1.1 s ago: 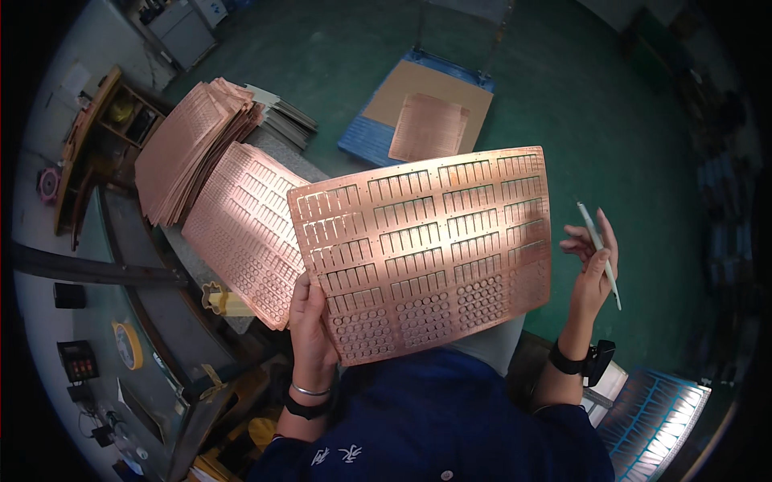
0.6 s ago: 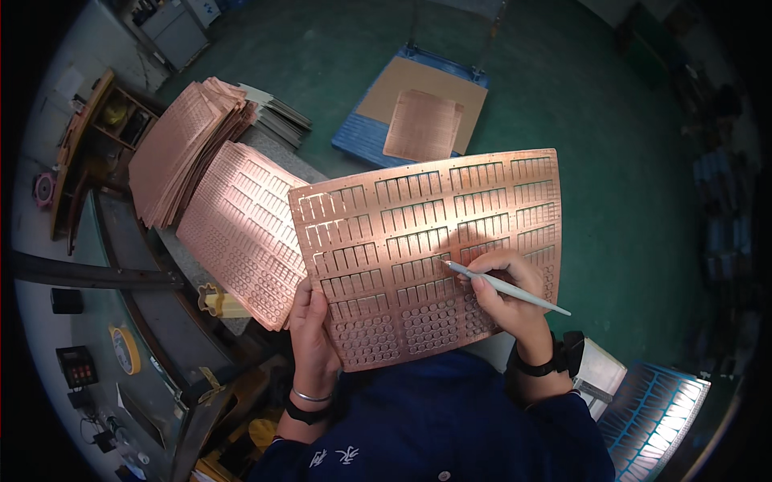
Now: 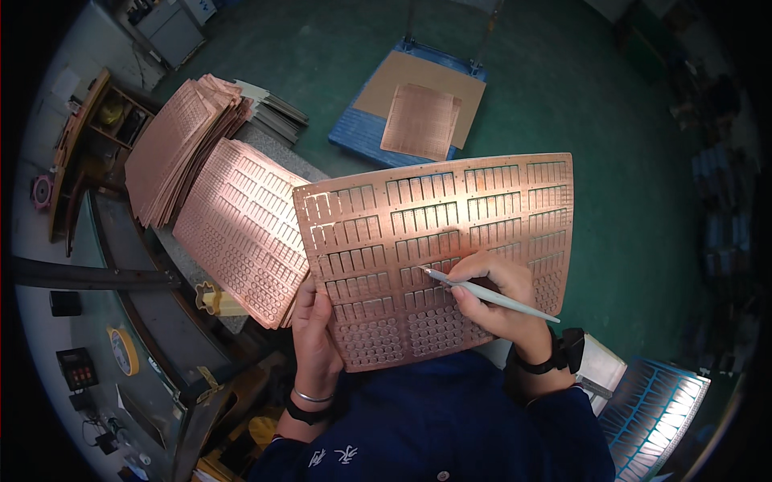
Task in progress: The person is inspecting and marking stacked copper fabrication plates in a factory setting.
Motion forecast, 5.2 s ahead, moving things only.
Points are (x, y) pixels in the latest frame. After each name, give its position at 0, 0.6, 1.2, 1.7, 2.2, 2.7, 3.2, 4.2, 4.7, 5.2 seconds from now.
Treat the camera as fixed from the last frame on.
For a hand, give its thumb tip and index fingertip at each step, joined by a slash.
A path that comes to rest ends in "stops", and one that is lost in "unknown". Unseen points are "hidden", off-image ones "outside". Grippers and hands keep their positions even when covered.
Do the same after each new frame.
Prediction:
copper plate with slot and circle cutouts: (444, 255) (440, 253) (440, 255) (442, 254) (435, 251) (428, 251) (429, 253) (436, 260) stops
pale gray pen-shaped craft knife: (491, 295) (504, 289) (492, 285) (586, 249) (591, 258) (585, 258) (543, 287) (504, 288) (490, 296) (474, 303)
left hand: (318, 293)/(328, 270) (317, 292)/(326, 271) (319, 290)/(329, 270) (319, 287)/(329, 267) (301, 284)/(314, 267) (297, 288)/(305, 261) (307, 279)/(322, 263) (317, 282)/(330, 263) (320, 282)/(332, 268) (324, 285)/(336, 269)
right hand: (457, 291)/(459, 278) (469, 283)/(472, 274) (447, 280)/(450, 274) (573, 234)/(564, 234) (574, 229)/(559, 224) (571, 230)/(559, 221) (518, 276)/(513, 265) (472, 282)/(474, 275) (453, 290)/(457, 284) (437, 301)/(439, 292)

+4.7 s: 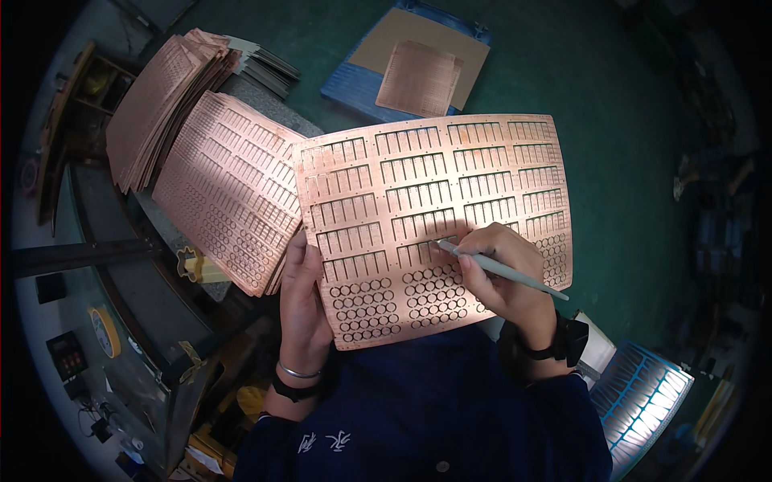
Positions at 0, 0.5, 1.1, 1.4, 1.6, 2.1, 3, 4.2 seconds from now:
pale gray pen-shaped craft knife: (501, 269) (484, 275) (521, 261) (511, 264) (501, 267) (491, 269) (489, 264) (451, 288)
left hand: (309, 245)/(322, 229) (313, 249)/(327, 231) (315, 248)/(328, 229) (314, 249)/(326, 230) (319, 246)/(331, 228) (322, 248)/(336, 227) (332, 249)/(343, 230) (332, 250)/(345, 230)
right hand: (460, 259)/(465, 252) (441, 271)/(445, 260) (482, 249)/(483, 247) (473, 252)/(474, 250) (458, 259)/(461, 255) (450, 261)/(452, 254) (453, 263)/(449, 256) (414, 285)/(411, 273)

